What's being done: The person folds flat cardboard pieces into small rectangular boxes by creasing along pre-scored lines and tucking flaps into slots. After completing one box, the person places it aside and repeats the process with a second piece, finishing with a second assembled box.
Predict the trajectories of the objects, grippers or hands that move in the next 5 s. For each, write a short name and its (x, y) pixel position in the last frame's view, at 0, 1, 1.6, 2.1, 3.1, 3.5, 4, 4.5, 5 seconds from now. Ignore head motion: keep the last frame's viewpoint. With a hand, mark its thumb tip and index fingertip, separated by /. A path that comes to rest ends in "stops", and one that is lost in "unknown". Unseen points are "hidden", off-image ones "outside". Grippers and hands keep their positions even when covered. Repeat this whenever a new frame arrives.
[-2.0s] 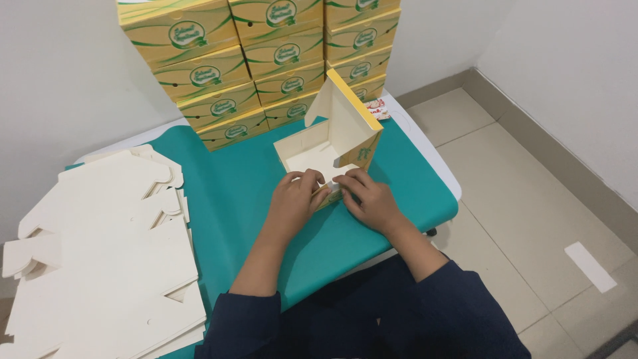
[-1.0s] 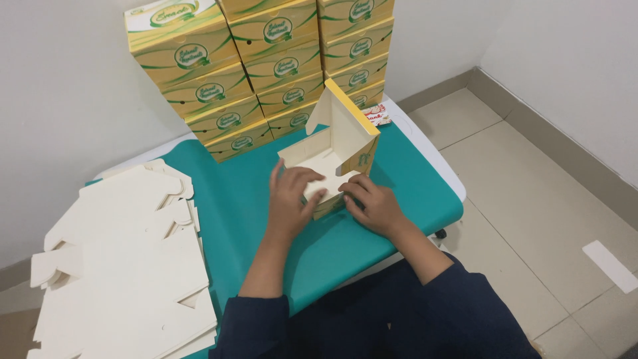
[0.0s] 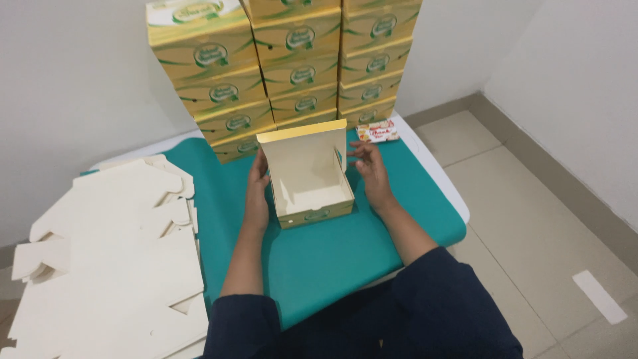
left hand: (269, 177)/(262, 150) (271, 177)/(264, 149) (268, 175)/(264, 150) (273, 178)/(268, 150) (291, 190)/(283, 168) (278, 176)/(256, 152) (296, 188)/(268, 156) (302, 189)/(270, 154) (299, 191)/(271, 159)
right hand: (359, 159)/(356, 154) (348, 166)/(343, 158) (352, 161)/(347, 158) (350, 169)/(346, 161) (343, 170)/(338, 151) (348, 169)/(346, 138) (347, 181)/(346, 138) (350, 184)/(335, 152) (350, 186)/(338, 145)

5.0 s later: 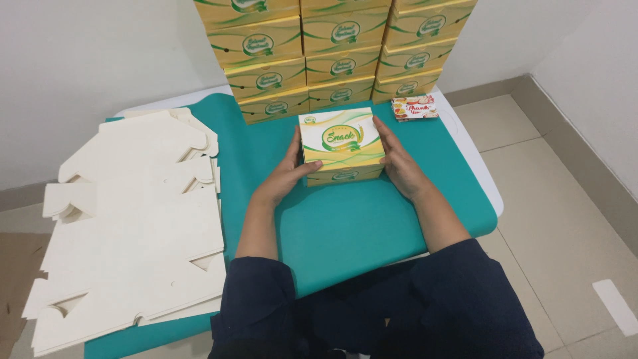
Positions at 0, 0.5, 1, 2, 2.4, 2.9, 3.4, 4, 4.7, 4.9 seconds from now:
yellow snack box: (341, 146) (307, 154) outside outside outside outside outside outside hidden hidden
flat cardboard box blank: (130, 221) (130, 221) (130, 221) (130, 221) (130, 221) (130, 221) (125, 230) (226, 258) (353, 186) (357, 182)
left hand: (327, 164)/(300, 127) (273, 158)/(250, 140) (203, 308)/(202, 279) (98, 323)/(63, 305) (96, 355)/(55, 334) (46, 347)/(39, 335) (39, 333)/(73, 326) outside/(189, 335) (366, 336)/(371, 321) (374, 303)/(376, 272)
right hand: (380, 164)/(372, 119) (323, 199)/(307, 173) outside (167, 315)/(145, 270) (180, 294)/(158, 273) (158, 323)/(150, 282) (143, 344)/(125, 293) (298, 306)/(259, 303) (394, 256)/(382, 252) (394, 233)/(387, 228)

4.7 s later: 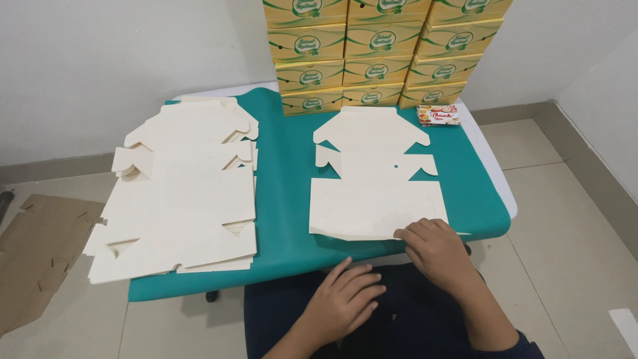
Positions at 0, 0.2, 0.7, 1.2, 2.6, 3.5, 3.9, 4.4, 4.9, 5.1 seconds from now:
flat cardboard box blank: (375, 177) (379, 174) (380, 176) (381, 176) (376, 194) (364, 187) stops
left hand: (378, 301)/(384, 288) (387, 279)/(391, 248) (390, 271)/(378, 227) (383, 269)/(379, 230) (376, 300)/(385, 295) (377, 256)/(362, 218) (388, 269)/(361, 220) (384, 269)/(361, 221) (378, 257)/(361, 220) (338, 228)/(299, 191)
right hand: (408, 241)/(397, 235) (410, 220)/(404, 214) (385, 236)/(385, 230) (385, 235)/(382, 233) (406, 251)/(385, 235) (383, 181)/(376, 163) (385, 222)/(385, 217) (412, 221)/(408, 220) (378, 236)/(374, 221) (401, 225)/(426, 190)

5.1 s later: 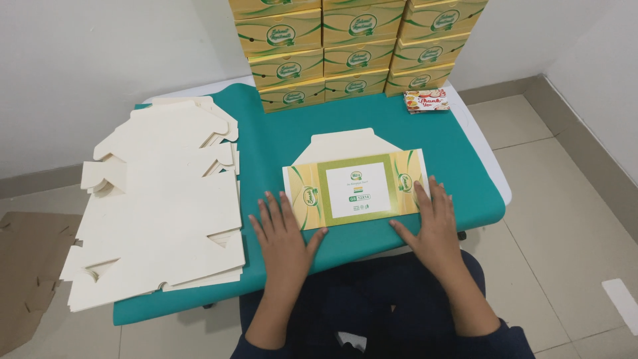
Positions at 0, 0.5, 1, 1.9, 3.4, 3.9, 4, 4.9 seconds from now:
flat cardboard box blank: (355, 183) (366, 189) (385, 194) (370, 185) (363, 169) (361, 170) (362, 170) (417, 172)
left hand: (327, 229)/(283, 194) (323, 232)/(295, 196) (322, 236)/(301, 193) (313, 223)/(276, 193) (376, 249)/(351, 213) (383, 257)/(348, 215) (383, 263)/(350, 217) (301, 237)/(302, 213)
right hand: (392, 221)/(416, 184) (410, 218)/(431, 187) (429, 209)/(449, 183) (374, 201)/(366, 180) (368, 215)/(359, 213) (426, 205)/(418, 200) (434, 175)/(433, 162) (390, 227)/(370, 220)

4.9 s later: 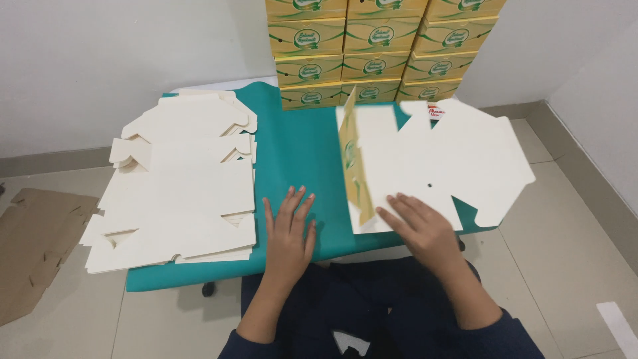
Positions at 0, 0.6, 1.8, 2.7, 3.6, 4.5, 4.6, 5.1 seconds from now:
flat cardboard box blank: (424, 168) (385, 180) (380, 177) (381, 174) (384, 172) stops
left hand: (312, 221)/(315, 196) (315, 226)/(319, 219) (327, 237)/(324, 211) (323, 234)/(332, 213) (321, 236)/(335, 212) (321, 235)/(334, 214) (322, 234)/(333, 214) (340, 228)/(331, 213)
right hand: (395, 218)/(377, 210) (377, 234)/(362, 218) (341, 223)/(330, 211) (362, 189)/(359, 184) (384, 210)/(381, 207) (406, 189)/(413, 182) (402, 195)/(406, 195) (396, 214)/(395, 204)

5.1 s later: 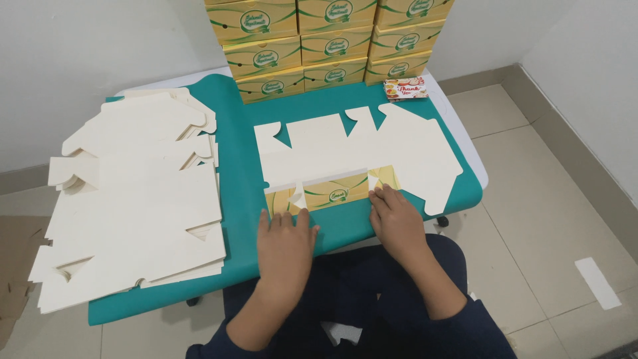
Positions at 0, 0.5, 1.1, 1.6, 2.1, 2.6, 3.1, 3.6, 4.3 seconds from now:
flat cardboard box blank: (357, 162) (356, 159) (345, 170) (340, 173) (341, 172) (338, 179) (327, 181) (323, 181) (326, 190)
left hand: (314, 229)/(304, 214) (382, 218)/(381, 193) (366, 223)/(362, 206) (406, 243)/(386, 209) (400, 243)/(388, 206) (385, 253)/(385, 220) (366, 255)/(372, 228) (374, 249)/(374, 222) (313, 261)/(320, 241)
right hand: (373, 206)/(370, 195) (391, 203)/(387, 191) (429, 203)/(429, 185) (411, 199)/(409, 191) (433, 202)/(425, 198) (452, 213)/(439, 205) (443, 210)/(427, 199) (410, 225)/(416, 195) (345, 275)/(345, 274)

